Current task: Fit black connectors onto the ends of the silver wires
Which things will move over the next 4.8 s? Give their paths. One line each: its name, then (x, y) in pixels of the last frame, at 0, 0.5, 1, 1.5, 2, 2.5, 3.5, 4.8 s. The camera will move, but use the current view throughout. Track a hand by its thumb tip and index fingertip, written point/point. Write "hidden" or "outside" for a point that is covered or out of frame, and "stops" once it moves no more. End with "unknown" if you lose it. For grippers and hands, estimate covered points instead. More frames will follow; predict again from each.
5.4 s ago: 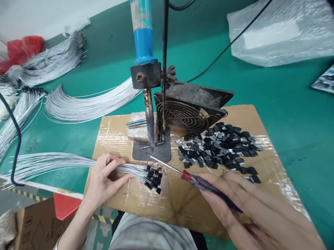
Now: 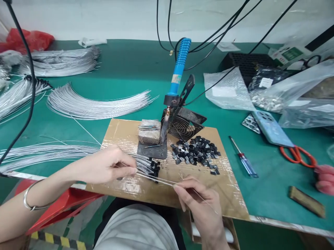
few thin silver wires: (123, 165) (127, 172) (113, 157) (112, 161) (115, 157) (115, 158) (114, 158) (113, 160)
thin solder wire: (201, 197) (208, 201) (191, 199) (188, 191) (186, 183) stops
left hand: (136, 170)/(123, 182) (136, 175)/(129, 189) unknown
right hand: (175, 187)/(176, 192) (177, 188)/(178, 194) (166, 185)/(167, 196) (177, 174)/(164, 176) (163, 171)/(159, 168) (161, 170)/(159, 170) stops

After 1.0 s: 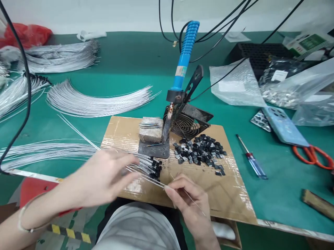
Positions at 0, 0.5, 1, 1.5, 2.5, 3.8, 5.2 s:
thin solder wire: (194, 202) (192, 194) (189, 185) stops
right hand: (168, 187)/(169, 197) (180, 175)/(166, 176) (165, 172)/(160, 169) (163, 171)/(160, 170) (165, 170)/(162, 171) (166, 170)/(161, 172) (164, 170)/(161, 168)

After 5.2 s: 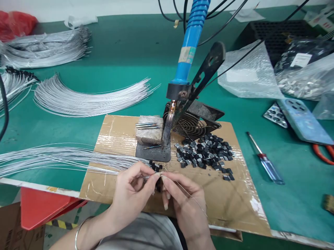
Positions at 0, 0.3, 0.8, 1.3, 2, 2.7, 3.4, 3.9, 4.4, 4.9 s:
thin solder wire: (192, 199) (193, 198) (195, 197) (196, 196) (192, 198) (191, 199) (205, 206) (211, 197) (216, 198) (201, 198)
small black connector: hidden hidden hidden hidden hidden hidden (182, 162) (181, 160) (182, 170) (164, 178)
right hand: (164, 180)/(161, 176) (164, 180)/(160, 179) (165, 181)/(162, 182) (166, 180)/(162, 181) (166, 179)/(162, 180) (171, 178)/(163, 178) (184, 168)/(185, 166) (184, 162)/(185, 163) (182, 171)/(182, 168) (167, 175)/(166, 174)

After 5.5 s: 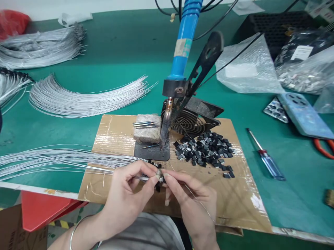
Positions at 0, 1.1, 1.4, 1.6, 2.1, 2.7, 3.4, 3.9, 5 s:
few thin silver wires: (103, 169) (104, 165) (103, 162) (103, 160) (104, 155) stops
thin solder wire: (199, 202) (194, 197) (192, 194) (188, 192) (192, 182) (193, 176) stops
small black connector: (161, 178) (162, 170) (161, 166) (161, 162) (161, 154) (162, 150) stops
left hand: (158, 176)/(158, 185) (158, 169)/(156, 175) (156, 165)/(154, 171) (157, 161)/(155, 167) (157, 153)/(156, 157) (158, 149)/(157, 152) stops
right hand: (165, 176)/(163, 174) (186, 175)/(179, 168) (180, 176)/(180, 188) (171, 176)/(175, 184) (171, 163)/(175, 173) (173, 158)/(176, 168) stops

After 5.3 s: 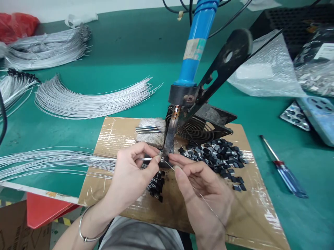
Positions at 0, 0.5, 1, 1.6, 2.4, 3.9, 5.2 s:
thin solder wire: (199, 194) (199, 195) (199, 195) (196, 195) (195, 195) (193, 200) (193, 201)
right hand: (175, 167)/(179, 179) (174, 169)/(178, 181) (173, 169)/(178, 180) (173, 170)/(177, 179) (172, 170)/(176, 179) (170, 171)/(173, 177) (171, 170)/(171, 175)

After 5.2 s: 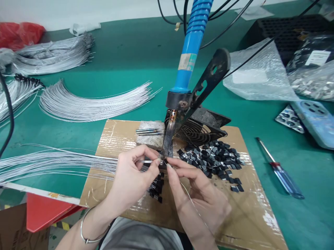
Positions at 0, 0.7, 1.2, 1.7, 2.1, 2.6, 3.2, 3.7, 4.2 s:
thin solder wire: (190, 200) (190, 201) (196, 203) (225, 202) (244, 201) (235, 188) (230, 187) (230, 188) (188, 216)
small black connector: (164, 161) (164, 162) (161, 167) (160, 174) (161, 176) hidden hidden hidden hidden
small black connector: hidden hidden hidden (205, 172) (209, 182) stops
few thin silver wires: hidden hidden hidden hidden hidden hidden (103, 116) (89, 115) (98, 178)
left hand: (160, 161)/(159, 165) (160, 162)/(158, 166) (157, 165)/(154, 171) (152, 171)/(151, 175) (150, 172)/(150, 178) (120, 133)/(123, 129) (106, 114)/(106, 115) (93, 113)/(94, 116) (107, 183)/(105, 188)
right hand: (170, 170)/(170, 176) (168, 172)/(170, 177) (209, 172)/(195, 174) (251, 187)/(215, 171) (267, 195)/(235, 191) (251, 187)/(224, 184) (244, 181)/(223, 183) (244, 183)/(223, 184) (170, 205)/(165, 209)

